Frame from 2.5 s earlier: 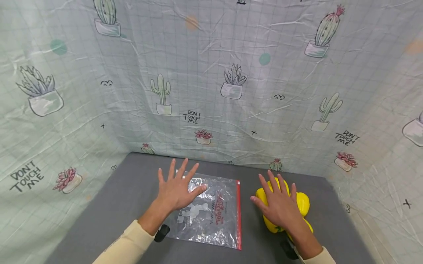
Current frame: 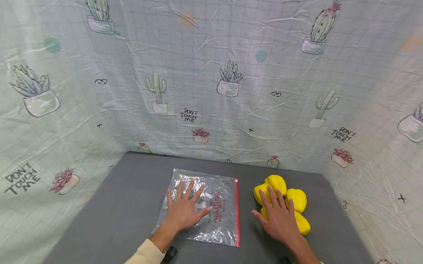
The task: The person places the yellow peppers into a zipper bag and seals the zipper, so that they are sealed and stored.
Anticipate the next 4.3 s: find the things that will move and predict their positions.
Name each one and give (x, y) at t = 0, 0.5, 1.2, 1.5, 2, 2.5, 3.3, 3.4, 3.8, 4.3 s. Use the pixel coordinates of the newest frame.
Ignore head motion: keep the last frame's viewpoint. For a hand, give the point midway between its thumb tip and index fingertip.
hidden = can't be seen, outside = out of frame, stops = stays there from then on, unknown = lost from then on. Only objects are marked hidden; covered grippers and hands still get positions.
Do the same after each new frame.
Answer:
clear zipper bag with red seal: (202, 207) (202, 207) (202, 207) (202, 207) (202, 207) (200, 206) (195, 205) (194, 205) stops
right hand: (256, 203) (257, 205) (247, 208) (242, 208) (235, 207) (232, 208) unknown

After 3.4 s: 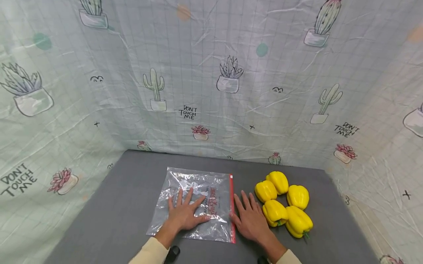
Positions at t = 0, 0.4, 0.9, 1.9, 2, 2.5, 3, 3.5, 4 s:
left hand: (205, 207) (203, 204) (201, 202) (202, 203) (203, 203) (217, 207) (213, 204) (212, 202) (218, 208)
right hand: (231, 206) (231, 206) (230, 204) (227, 212) stops

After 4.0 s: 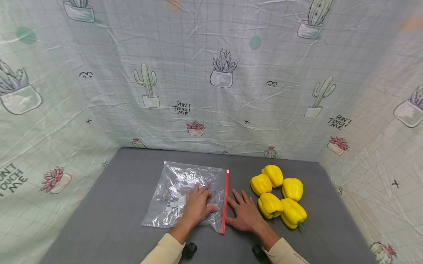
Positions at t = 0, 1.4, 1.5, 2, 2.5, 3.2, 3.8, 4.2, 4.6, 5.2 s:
left hand: (214, 203) (221, 199) (223, 198) (217, 199) (212, 198) (210, 198) (211, 194) stops

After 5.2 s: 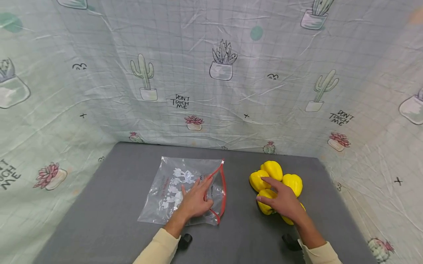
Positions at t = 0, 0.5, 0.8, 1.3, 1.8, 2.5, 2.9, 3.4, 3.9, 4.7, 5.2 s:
yellow bell pepper: (267, 202) (268, 200) (268, 200) (267, 201) (268, 201) (266, 198) (262, 195) (253, 193) (245, 192) (233, 189) (225, 188)
right hand: (259, 188) (268, 197) (268, 200) (265, 199) (264, 200) (265, 195) (261, 194) (252, 191) (243, 191) (231, 187) (222, 186)

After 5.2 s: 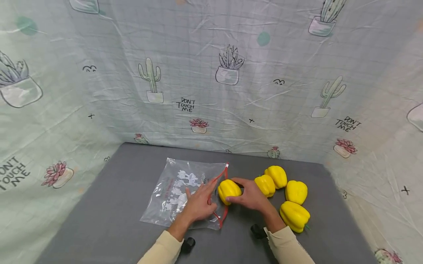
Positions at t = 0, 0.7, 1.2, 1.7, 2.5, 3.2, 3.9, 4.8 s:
yellow bell pepper: (229, 191) (225, 191) (224, 190) (219, 188) (214, 183) (210, 180) (206, 178) (201, 174)
right hand: (226, 189) (222, 189) (223, 190) (218, 186) (217, 183) (214, 182) (211, 180) (214, 177)

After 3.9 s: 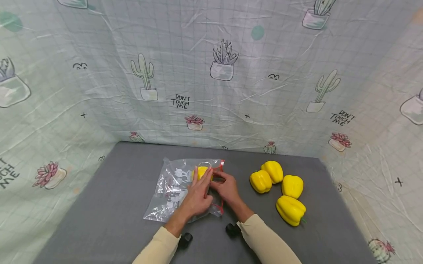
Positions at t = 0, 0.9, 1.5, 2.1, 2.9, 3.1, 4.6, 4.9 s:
yellow bell pepper: (260, 181) (260, 181) (260, 181) (260, 181) (257, 180) (257, 179) (248, 178) (245, 179)
right hand: (208, 177) (210, 174) (242, 168) (264, 170) (259, 177) (257, 178) (249, 179) (246, 179)

